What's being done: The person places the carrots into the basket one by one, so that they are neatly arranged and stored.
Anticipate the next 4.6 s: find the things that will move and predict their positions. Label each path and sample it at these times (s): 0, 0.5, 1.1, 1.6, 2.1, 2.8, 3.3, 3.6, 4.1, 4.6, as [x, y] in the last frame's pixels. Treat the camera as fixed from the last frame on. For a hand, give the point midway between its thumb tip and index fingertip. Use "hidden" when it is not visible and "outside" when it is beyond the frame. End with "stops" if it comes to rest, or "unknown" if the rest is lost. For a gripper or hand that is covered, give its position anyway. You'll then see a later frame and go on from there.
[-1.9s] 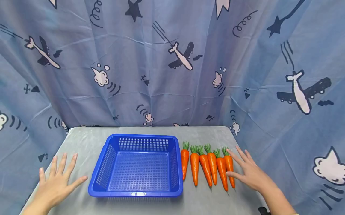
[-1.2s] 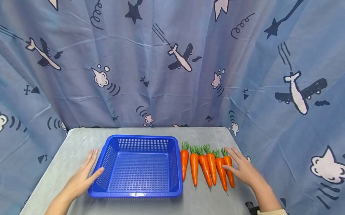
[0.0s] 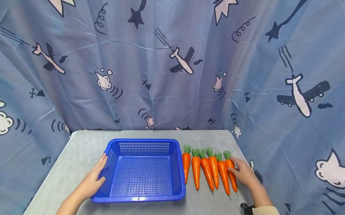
orange carrot with green top: [231, 170] [231, 170] [232, 167] [225, 162] [219, 157] [205, 152] [194, 151] [187, 151] [177, 149] [165, 148]
right hand: [234, 162] [233, 163] [235, 161] [230, 154] [225, 149] [211, 143] [199, 143] [193, 142] [182, 140] [170, 139]

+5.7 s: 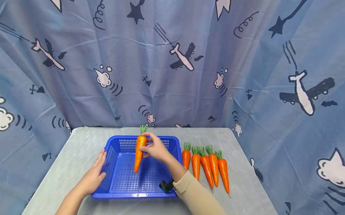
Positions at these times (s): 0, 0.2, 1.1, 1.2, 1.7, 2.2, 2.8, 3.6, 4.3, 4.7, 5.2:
orange carrot with green top: [140, 149] [136, 151] [118, 160] [117, 161] [115, 168] [116, 170] stops
right hand: [146, 141] [142, 142] [124, 152] [123, 153] [121, 161] [121, 163] [128, 155] [150, 145] [182, 145] [204, 148] [226, 158]

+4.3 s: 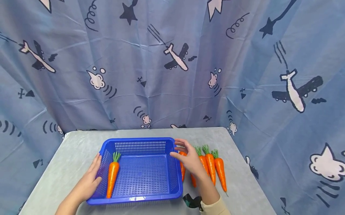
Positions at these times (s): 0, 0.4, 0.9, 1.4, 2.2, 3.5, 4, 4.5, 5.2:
orange carrot with green top: [220, 171] [220, 171] [220, 171] [220, 171] [218, 171] [210, 157] [202, 156] [192, 155] [176, 152]
right hand: [179, 145] [200, 148] [223, 157] [228, 161] [222, 163] [218, 149] [210, 147] [201, 146] [184, 143]

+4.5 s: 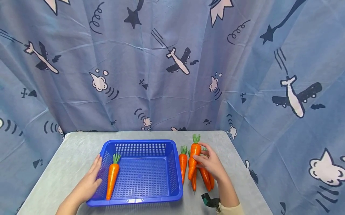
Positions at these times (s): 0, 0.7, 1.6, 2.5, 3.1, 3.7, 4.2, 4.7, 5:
orange carrot with green top: [194, 157] [178, 154] [157, 151] [135, 155] [125, 163] [123, 171] [123, 176] stops
right hand: [202, 148] [185, 145] [162, 142] [139, 147] [129, 157] [127, 165] [127, 170] [129, 165] [130, 157]

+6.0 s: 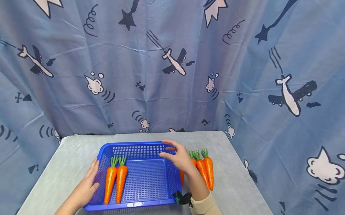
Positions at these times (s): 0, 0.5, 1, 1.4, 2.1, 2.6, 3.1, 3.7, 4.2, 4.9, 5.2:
orange carrot with green top: [209, 169] [209, 169] [209, 169] [209, 169] [209, 169] [210, 168] [211, 162] [200, 155] [189, 151] [172, 152] [164, 152]
right hand: [167, 147] [193, 150] [212, 156] [215, 157] [212, 162] [214, 162] [215, 156] [207, 147] [196, 143] [178, 143] [169, 143]

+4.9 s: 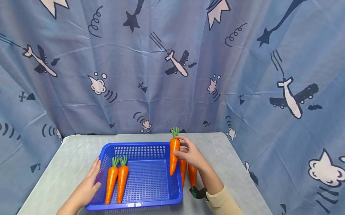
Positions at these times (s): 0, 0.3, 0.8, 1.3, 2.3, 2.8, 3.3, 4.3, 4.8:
orange carrot with green top: [174, 152] [167, 153] [153, 153] [140, 159] [130, 177] [134, 179] stops
right hand: [180, 144] [171, 144] [157, 145] [143, 151] [135, 170] [136, 174] [138, 172] [160, 153] [182, 149]

